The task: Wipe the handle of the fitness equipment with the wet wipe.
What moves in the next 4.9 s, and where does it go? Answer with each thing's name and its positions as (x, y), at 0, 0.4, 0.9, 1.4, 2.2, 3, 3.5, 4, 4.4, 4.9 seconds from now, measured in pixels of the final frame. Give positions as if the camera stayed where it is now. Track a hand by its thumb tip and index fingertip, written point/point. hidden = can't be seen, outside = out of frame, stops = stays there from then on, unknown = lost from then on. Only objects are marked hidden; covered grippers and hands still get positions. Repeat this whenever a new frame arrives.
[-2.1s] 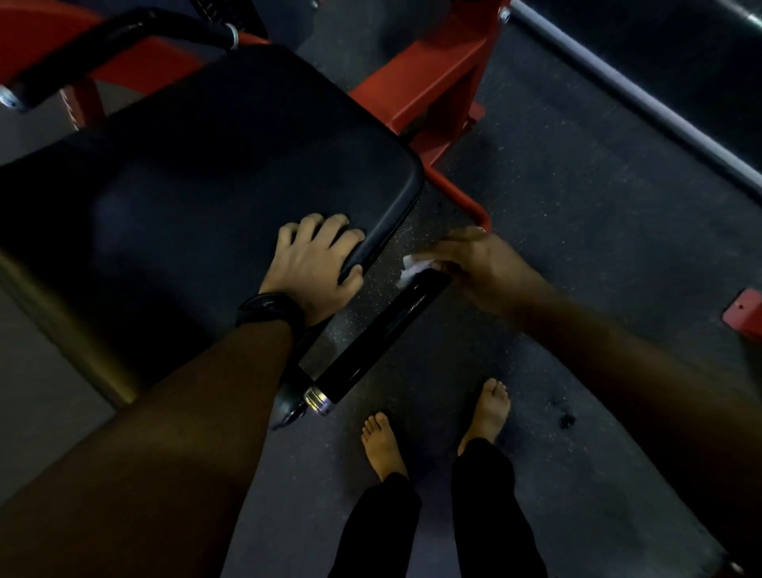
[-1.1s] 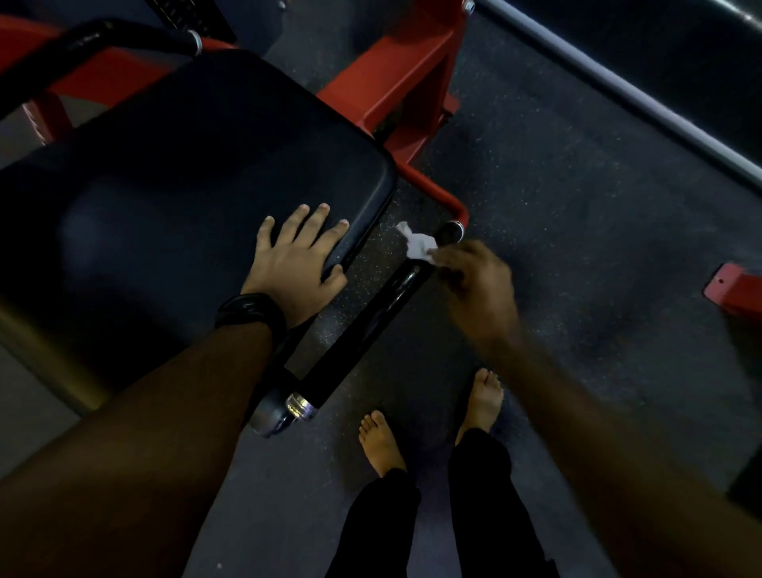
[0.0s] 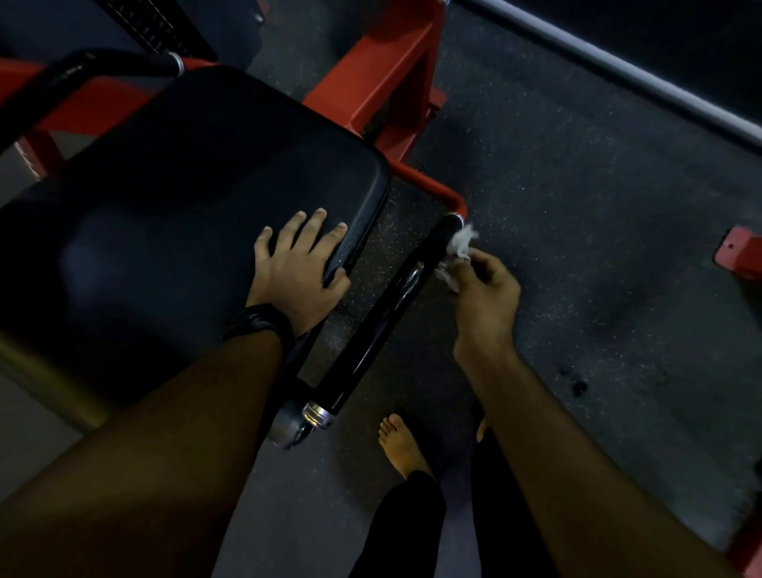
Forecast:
white wet wipe: (457, 251) (404, 253) (398, 284) (439, 279) (442, 244) (409, 239) (423, 224) (455, 242) (441, 267) (431, 226)
left hand: (338, 269)/(336, 224) (338, 271)/(335, 223) (339, 269)/(334, 223) (339, 269)/(335, 224) (339, 268)/(336, 223) (337, 269)/(334, 226) (339, 266)/(335, 225) (351, 258)/(350, 209) (352, 250)/(350, 204) (360, 230)/(355, 183)
right hand: (458, 257)/(458, 247) (424, 262)/(414, 245) (412, 277)/(409, 272) (444, 267)/(444, 254) (436, 255)/(438, 243) (416, 245)/(399, 251) (436, 267)/(417, 240) (451, 249)/(441, 248) (440, 262)/(423, 259) (437, 256)/(429, 229)

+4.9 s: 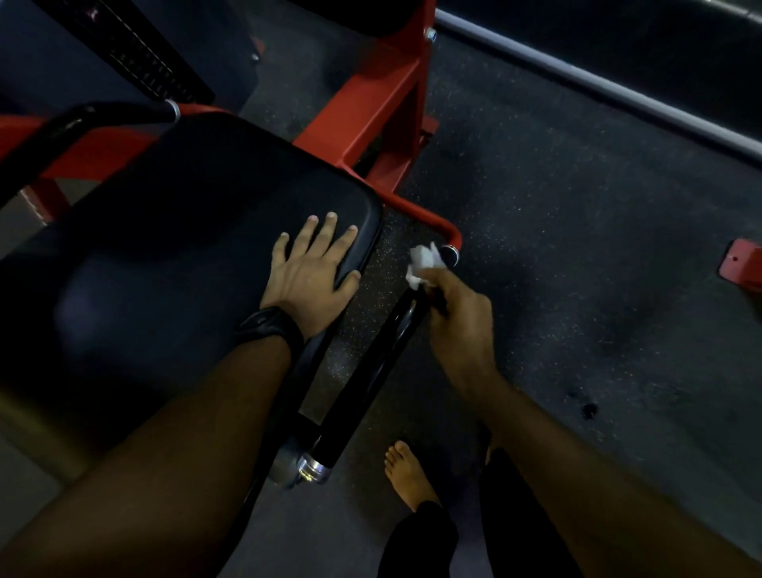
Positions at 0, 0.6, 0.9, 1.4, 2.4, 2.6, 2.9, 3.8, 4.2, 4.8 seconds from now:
white wet wipe: (423, 265) (420, 246) (446, 251) (454, 270) (411, 274) (407, 279) (414, 266) (431, 284) (429, 308) (244, 178)
left hand: (353, 269)/(346, 222) (351, 269)/(345, 223) (352, 269)/(346, 223) (352, 268)/(347, 223) (352, 269)/(346, 223) (352, 268)/(345, 224) (352, 267)/(345, 223) (356, 274)/(349, 225) (340, 295)/(327, 250) (172, 235)/(153, 207)
right hand: (430, 295)/(421, 268) (427, 270)/(417, 271) (452, 280)/(440, 256) (444, 276)/(432, 270) (415, 278)/(398, 290) (417, 278)/(405, 292) (428, 265)/(421, 270) (432, 295)/(421, 285) (432, 291)/(424, 303) (227, 159)/(234, 167)

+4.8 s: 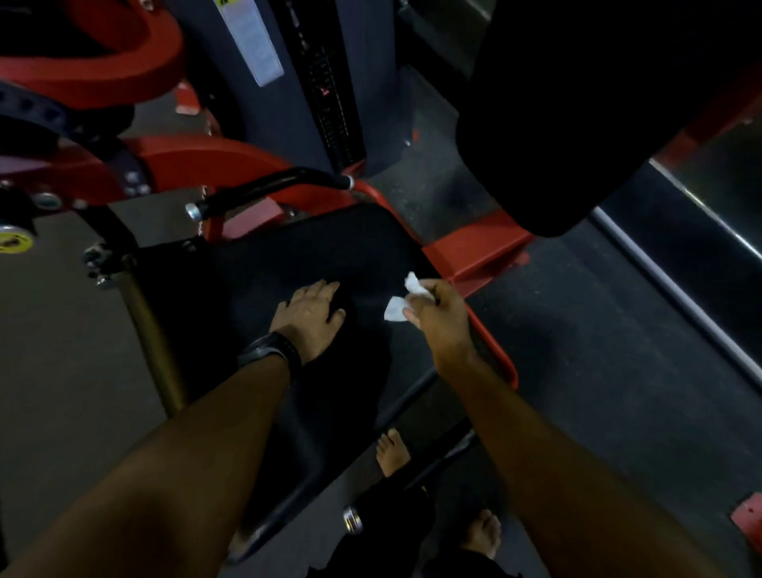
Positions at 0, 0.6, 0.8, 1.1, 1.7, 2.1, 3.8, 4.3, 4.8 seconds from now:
white wet wipe: (408, 299) (287, 228) (250, 206) (198, 203) (226, 193) (241, 184) hidden hidden (231, 193)
left hand: (338, 304)/(331, 275) (234, 252)/(210, 233) (226, 248)/(197, 234) (232, 248)/(205, 238) (236, 251)/(213, 244) (247, 246)/(225, 230) (273, 248)/(248, 240) stops
right hand: (404, 284)/(405, 289) (285, 225)/(275, 220) (246, 215)/(241, 208) (219, 208)/(196, 198) (241, 201)/(228, 190) (253, 200)/(251, 194) unknown

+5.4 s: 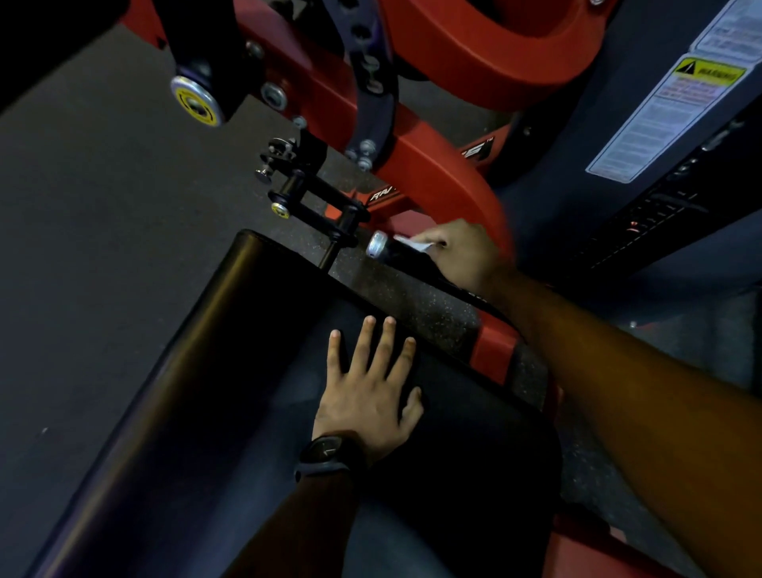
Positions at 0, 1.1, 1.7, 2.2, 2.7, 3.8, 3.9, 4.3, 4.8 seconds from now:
white wet wipe: (419, 244) (407, 263) hidden hidden (465, 270) (461, 266) (459, 274) (472, 295) (502, 291)
left hand: (413, 389)/(400, 340) (413, 389)/(400, 340) (414, 387)/(400, 337) (414, 387)/(400, 339) (422, 387)/(417, 339) stops
right hand: (434, 245)/(412, 239) (429, 297)/(415, 289) unknown

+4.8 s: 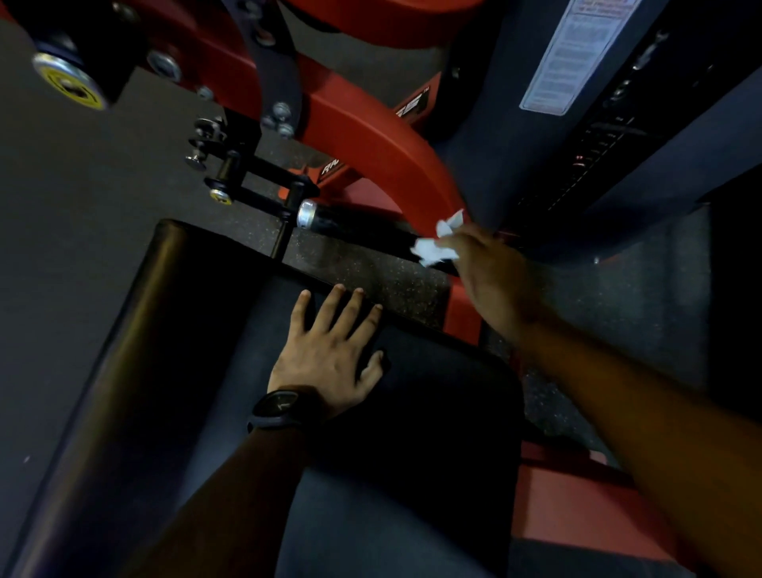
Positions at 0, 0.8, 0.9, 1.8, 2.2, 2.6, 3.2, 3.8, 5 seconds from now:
white wet wipe: (438, 243) (402, 230) (432, 233) (399, 267) (470, 282) (449, 244) (437, 241) (453, 236) (490, 257)
left hand: (379, 352)/(368, 306) (418, 350)/(402, 295) (417, 349)/(401, 295) (412, 357)/(391, 311) (410, 357)/(391, 312) (410, 357)/(389, 313) (442, 362)/(430, 311) (439, 367)/(424, 327) (439, 365)/(424, 325)
right hand: (442, 250)/(428, 237) (428, 230)/(411, 222) (434, 225)/(425, 229) (435, 276)/(434, 286) (482, 283)/(470, 279) (459, 245)/(448, 231) (461, 249)/(454, 237) (468, 246)/(462, 246) (496, 279)/(497, 261)

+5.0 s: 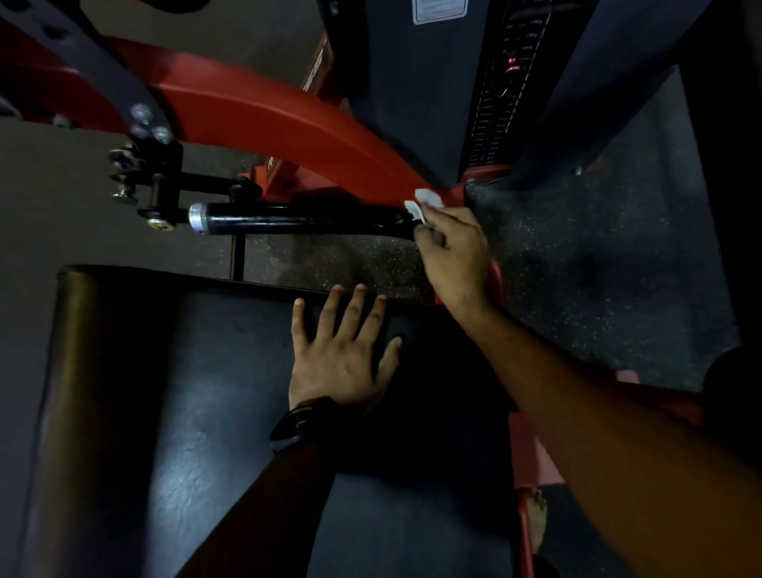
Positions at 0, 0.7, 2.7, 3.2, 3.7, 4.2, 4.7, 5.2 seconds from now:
white wet wipe: (424, 205) (398, 235) (448, 235) (428, 239) (402, 243) (425, 216) (451, 230) (404, 250)
left hand: (393, 337)/(373, 299) (393, 339)/(372, 303) (401, 342)/(391, 307) unknown
right hand: (435, 227)/(434, 206) (386, 241)/(377, 236) (457, 244)/(460, 226) unknown

